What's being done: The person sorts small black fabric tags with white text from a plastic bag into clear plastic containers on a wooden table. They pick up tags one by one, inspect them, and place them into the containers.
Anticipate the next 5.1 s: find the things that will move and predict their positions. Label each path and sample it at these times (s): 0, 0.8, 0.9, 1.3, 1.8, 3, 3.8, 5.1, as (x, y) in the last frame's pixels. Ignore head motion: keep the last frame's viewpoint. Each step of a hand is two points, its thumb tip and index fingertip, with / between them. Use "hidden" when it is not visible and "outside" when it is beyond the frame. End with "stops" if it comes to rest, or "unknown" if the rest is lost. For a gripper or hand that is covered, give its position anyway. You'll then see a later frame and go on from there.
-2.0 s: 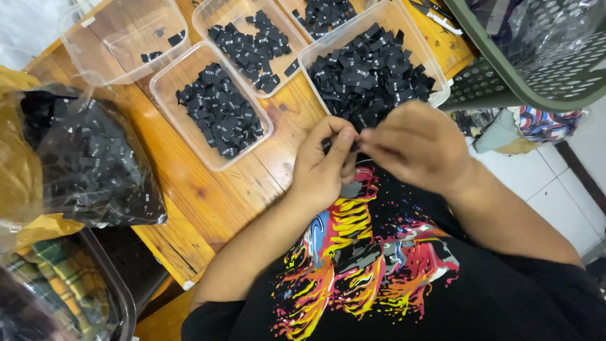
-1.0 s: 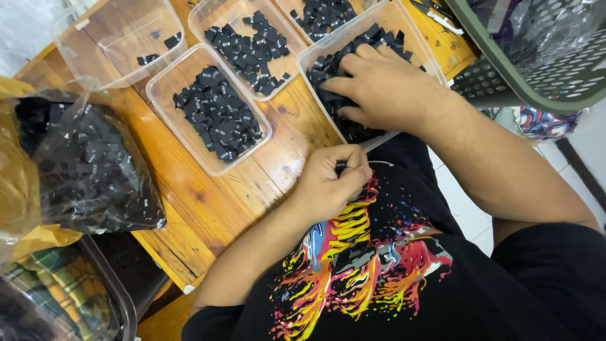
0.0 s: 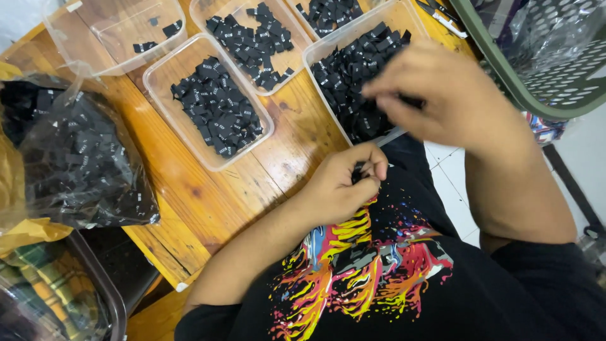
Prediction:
bunch of black fabric tags: (358, 172) (357, 174) hidden hidden hidden hidden hidden (341, 153)
left hand: (373, 181)/(380, 180) (371, 178)/(374, 172) (368, 177)/(384, 184) (366, 181)/(373, 195) (366, 181)/(373, 196) (372, 154)/(371, 171) (360, 139)/(372, 141) (357, 148)/(356, 160)
right hand: (379, 99)/(365, 94) (390, 167)/(360, 170) (403, 165)/(379, 163) (378, 64)/(380, 52) (385, 56)/(387, 53) (385, 92)/(382, 68) (373, 158)/(378, 159) (417, 67)/(425, 68)

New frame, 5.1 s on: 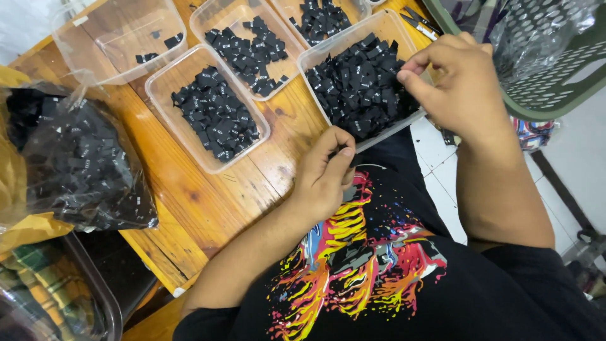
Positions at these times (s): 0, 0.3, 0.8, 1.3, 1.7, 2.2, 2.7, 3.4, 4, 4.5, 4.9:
small black fabric tag: (399, 70) (401, 93) (396, 92) (367, 141) (364, 144) hidden hidden hidden hidden hidden hidden
small black fabric tag: hidden hidden hidden hidden hidden hidden hidden (389, 78) (393, 80) (374, 129) (341, 153)
left hand: (349, 148)/(349, 159) (348, 139)/(349, 152) (349, 139)/(351, 151) (346, 138)/(365, 134) (360, 146)/(362, 142) (344, 162)/(351, 157) (344, 164)/(352, 159) (346, 164)/(355, 160) (344, 163)/(353, 159) (341, 160)/(348, 154) (342, 141)/(352, 147)
right hand: (403, 75)/(410, 76) (406, 88)/(411, 89) (400, 84)/(406, 89) (375, 137)/(377, 141) (370, 137)/(369, 141) (387, 85)/(393, 67) (394, 81)/(401, 77) (391, 80)/(394, 80) (397, 88)/(397, 69) (375, 127)/(379, 126) (348, 146)/(345, 154)

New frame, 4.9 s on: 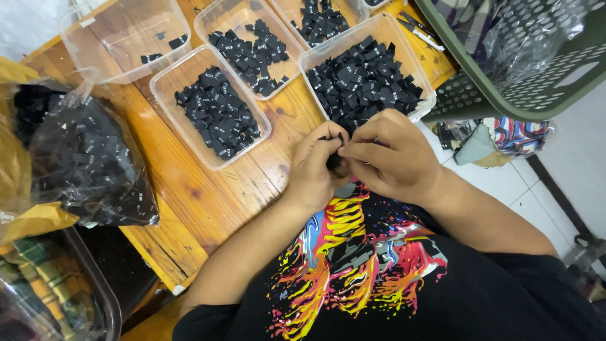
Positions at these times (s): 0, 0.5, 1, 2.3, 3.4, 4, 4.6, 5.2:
bunch of black fabric tags: (333, 159) (334, 150) (323, 146) (309, 149) (322, 146) stops
left hand: (340, 138)/(350, 144) (347, 133)/(353, 153) (315, 118)/(321, 145) (298, 119)/(307, 146) (323, 120)/(331, 139) (329, 124)/(342, 139) (337, 125)/(352, 130) (333, 124)/(348, 129)
right hand: (346, 142)/(343, 149) (361, 141)/(355, 137) (354, 173)/(348, 167) (359, 87)/(361, 75) (355, 129)/(358, 132) (344, 141)/(345, 140) (352, 74)/(338, 74) (356, 74)/(355, 68)

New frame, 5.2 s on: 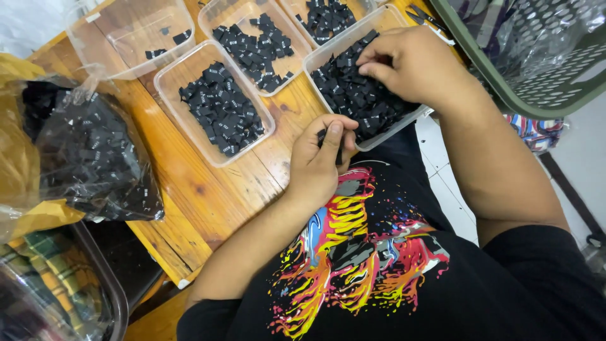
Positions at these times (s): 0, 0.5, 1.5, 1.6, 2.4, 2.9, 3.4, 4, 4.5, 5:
bunch of black fabric tags: (330, 144) (331, 144) (336, 146) (335, 145) (324, 157) (327, 160) (329, 163) (331, 162) (345, 160) (345, 149)
small black fabric tag: hidden hidden hidden hidden hidden hidden hidden (411, 80) (371, 131) (363, 137)
left hand: (339, 122)/(355, 128) (338, 121)/(354, 122) (340, 127)/(352, 133) (337, 126)/(348, 134) (310, 127)/(323, 152) (326, 142)/(324, 155) (326, 143)/(326, 155) (330, 135)/(327, 152) (341, 126)/(351, 144) (357, 133)/(360, 136)
right hand: (364, 70)/(362, 63) (380, 76)/(366, 29) (401, 92)/(405, 61) (422, 79)/(431, 49) (426, 88)/(413, 89) (417, 95)/(408, 91) (423, 89)/(419, 73) (413, 88)/(419, 85) (372, 142)/(377, 142) (366, 149)/(370, 147)

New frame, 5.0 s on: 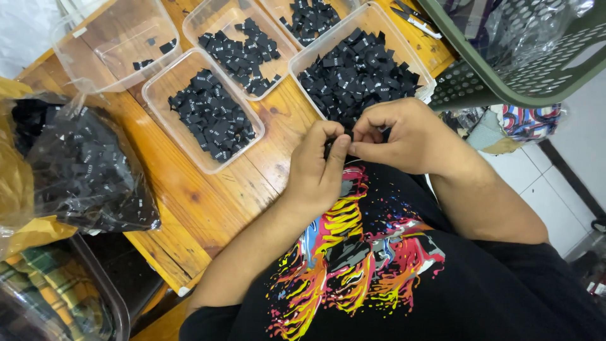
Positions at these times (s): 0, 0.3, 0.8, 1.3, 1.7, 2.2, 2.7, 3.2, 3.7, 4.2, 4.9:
bunch of black fabric tags: (330, 150) (334, 160) (328, 153) (322, 160) (324, 162) (315, 147) (297, 155) (195, 112) (201, 102) hidden hidden
large clear container of black tags: (360, 74) (360, 74) (360, 74) (360, 74) (360, 74) (360, 74) (360, 74) (360, 74) (360, 74) (360, 74) (347, 96)
small black fabric tag: hidden hidden hidden (380, 98) (332, 135) hidden hidden hidden hidden hidden hidden
left hand: (342, 134)/(345, 136) (335, 133)/(337, 143) (343, 136)/(339, 135) (324, 146)/(327, 144) (323, 129)/(326, 141) (326, 135)/(326, 146) (289, 135)/(299, 148) (194, 109)/(193, 120) (208, 98)/(204, 91) (355, 160)/(352, 139) (349, 148)/(349, 149)
right hand: (352, 149)/(356, 146) (405, 81)/(411, 72) (386, 99)/(390, 88) (379, 93)/(391, 94) (339, 143)/(339, 144) (362, 124)/(361, 119) (396, 82)/(396, 79) (382, 89)/(385, 87) (375, 98)/(376, 95) (361, 110)/(362, 112) (349, 118)/(352, 112)

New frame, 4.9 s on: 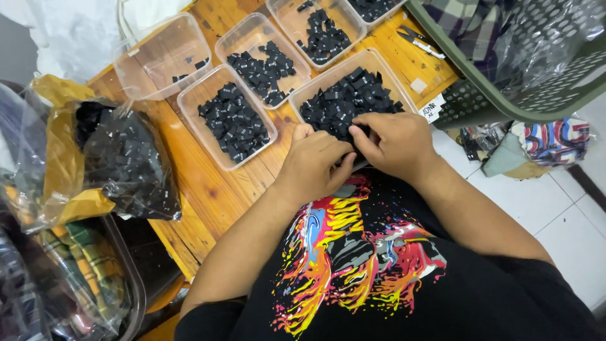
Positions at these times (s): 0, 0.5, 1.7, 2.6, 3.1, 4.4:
small black fabric tag: hidden hidden hidden (355, 117) (355, 119) (339, 134)
left hand: (352, 152)/(352, 152) (351, 151)/(350, 152) (322, 131)/(327, 127) (318, 128)/(324, 124) (346, 133)/(343, 120) (321, 136)/(336, 132)
right hand: (354, 125)/(356, 120) (354, 122)/(356, 119) (355, 114)/(355, 104) (363, 119)/(356, 110) (356, 119)/(367, 118) (344, 136)/(339, 112)

